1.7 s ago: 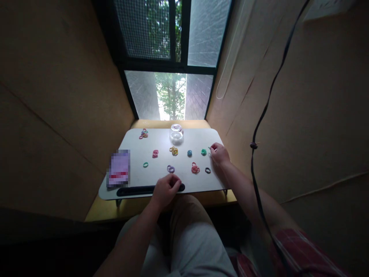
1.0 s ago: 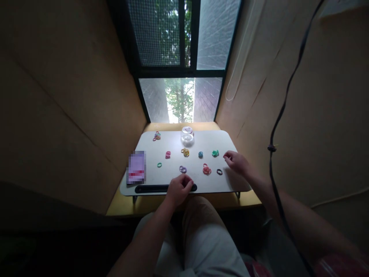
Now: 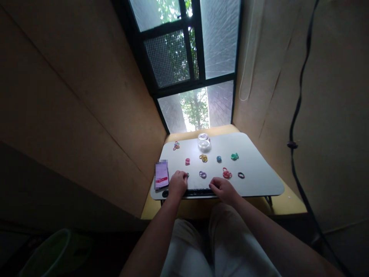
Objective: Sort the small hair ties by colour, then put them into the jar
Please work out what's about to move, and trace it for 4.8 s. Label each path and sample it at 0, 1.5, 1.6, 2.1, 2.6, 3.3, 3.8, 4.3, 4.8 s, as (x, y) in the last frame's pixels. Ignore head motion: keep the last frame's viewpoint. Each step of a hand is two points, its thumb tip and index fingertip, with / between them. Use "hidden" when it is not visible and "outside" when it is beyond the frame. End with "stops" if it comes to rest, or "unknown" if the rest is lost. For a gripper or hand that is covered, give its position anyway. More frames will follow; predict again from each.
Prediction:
green hair tie: (187, 175) (211, 185) stops
left hand: (186, 176)/(188, 177) (211, 184)/(211, 185) (211, 184)/(211, 185) (209, 182)/(209, 184) (208, 182)/(208, 183) (207, 181)/(207, 184) (204, 179)/(204, 181) (202, 178)/(203, 178) (208, 181)/(207, 185)

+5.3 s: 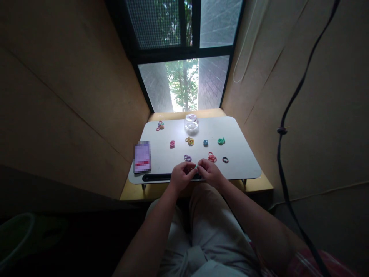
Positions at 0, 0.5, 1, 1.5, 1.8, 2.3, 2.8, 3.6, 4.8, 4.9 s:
green hair tie: (197, 168) (196, 166) (196, 166) (226, 150) (227, 143) (221, 141) hidden hidden hidden hidden
left hand: (196, 168)/(195, 168) (195, 167)/(194, 168) (194, 167)/(193, 169) (195, 167)/(194, 169) (195, 167)/(193, 170) (195, 168)/(194, 171) (195, 167)/(193, 171) (160, 137)/(159, 135) (159, 127)/(159, 128) (164, 132)/(163, 134)
right hand: (197, 168)/(199, 169) (197, 167)/(200, 169) (197, 167)/(199, 170) (226, 150)/(227, 154) (228, 142)/(230, 145) (223, 140)/(225, 141) (216, 159)/(221, 163) (204, 176)/(210, 178) stops

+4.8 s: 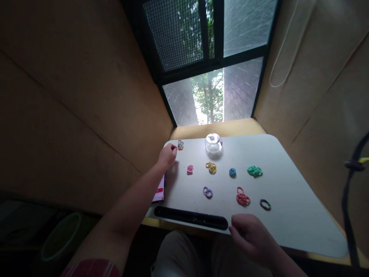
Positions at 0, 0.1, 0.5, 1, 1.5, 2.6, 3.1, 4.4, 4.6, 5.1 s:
pink hair tie: (176, 148) (179, 156) (210, 206) (210, 207) (210, 208) (208, 206) (190, 177) (187, 173) stops
left hand: (176, 148)/(177, 149) (181, 157)/(181, 158) (210, 208)/(208, 205) (209, 210)/(207, 206) (208, 212)/(208, 208) (206, 207)/(205, 208) (189, 177)/(188, 178) (183, 146)/(183, 147) (183, 146)/(183, 148) (177, 146)/(177, 146)
right hand: (230, 228)/(243, 238) (229, 227)/(242, 237) (213, 213)/(208, 202) (212, 209)/(209, 208) (212, 208)/(212, 209) (211, 208)/(214, 214) (212, 210)/(215, 216) (211, 216)/(214, 220) stops

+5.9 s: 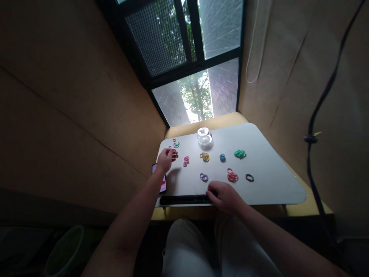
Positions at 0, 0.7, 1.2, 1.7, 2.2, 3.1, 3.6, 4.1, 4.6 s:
yellow hair tie: (175, 155) (200, 152) (204, 154) (202, 154) (203, 155) hidden hidden hidden hidden
purple hair tie: (170, 148) (170, 148) (170, 148) (170, 148) (170, 148) (170, 148) (171, 148) (172, 147) (205, 176)
left hand: (174, 149)/(174, 152) (200, 147)/(198, 149) (205, 150)/(202, 152) (201, 147)/(201, 150) (198, 146)/(199, 148) (173, 156)/(173, 157) (177, 146)/(176, 145) (173, 147)/(174, 147) (206, 177)/(207, 177)
right hand: (209, 192)/(211, 196) (210, 193)/(211, 196) (210, 194)/(212, 196) (210, 194)/(212, 196) (209, 193)/(211, 196) (209, 194)/(212, 197) (209, 194)/(211, 197) (209, 193)/(212, 197) (215, 183)/(218, 189)

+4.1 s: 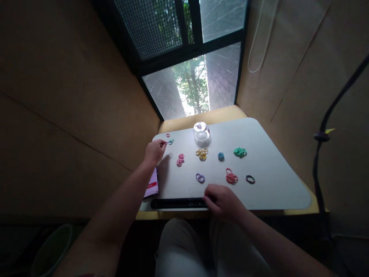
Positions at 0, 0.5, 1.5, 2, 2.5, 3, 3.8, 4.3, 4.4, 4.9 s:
purple hair tie: (164, 144) (201, 177) (196, 181) stops
blue hair tie: (172, 140) (172, 140) (172, 140) (169, 143) (222, 150) (222, 154) (222, 154) (222, 154) (222, 154) hidden
green hair tie: (171, 143) (171, 143) (171, 143) (171, 143) (171, 143) (171, 143) (170, 142) (187, 142) (200, 142) (242, 146)
left hand: (166, 144)/(167, 144) (202, 178)/(204, 178) (171, 145)/(170, 143) (169, 142)/(169, 143) (220, 149)/(220, 150) (217, 153)/(219, 152) (171, 143)/(171, 142) (186, 143)/(186, 142) (201, 144)/(200, 143) (239, 146)/(242, 144)
right hand: (206, 197)/(209, 201) (212, 186)/(216, 193) (211, 188)/(215, 195) (212, 189)/(216, 196) (212, 190)/(216, 195) (213, 190)/(216, 196) (212, 191)/(216, 197) (215, 190)/(219, 196) (225, 189)/(229, 196) (268, 165)/(272, 173)

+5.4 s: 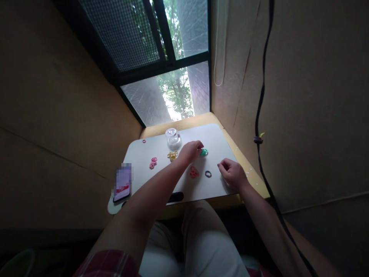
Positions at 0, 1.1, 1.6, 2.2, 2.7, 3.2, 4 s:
red hair tie: (144, 142) (145, 143) (183, 159) (189, 159) (200, 174) stops
clear jar with lid: (173, 138) (173, 138) (173, 138) (173, 138) (173, 138) (159, 144) (150, 246)
left hand: (200, 150)/(203, 148) (145, 143)/(146, 143) (178, 159)/(180, 160) (185, 160)/(188, 157) (174, 137)/(173, 127) (163, 148)/(158, 135) (140, 265)/(149, 223)
right hand: (218, 164)/(222, 171) (218, 165)/(221, 171) (218, 164)/(221, 170) (218, 165)/(222, 171) (218, 164)/(222, 171) (208, 175)/(205, 172) unknown

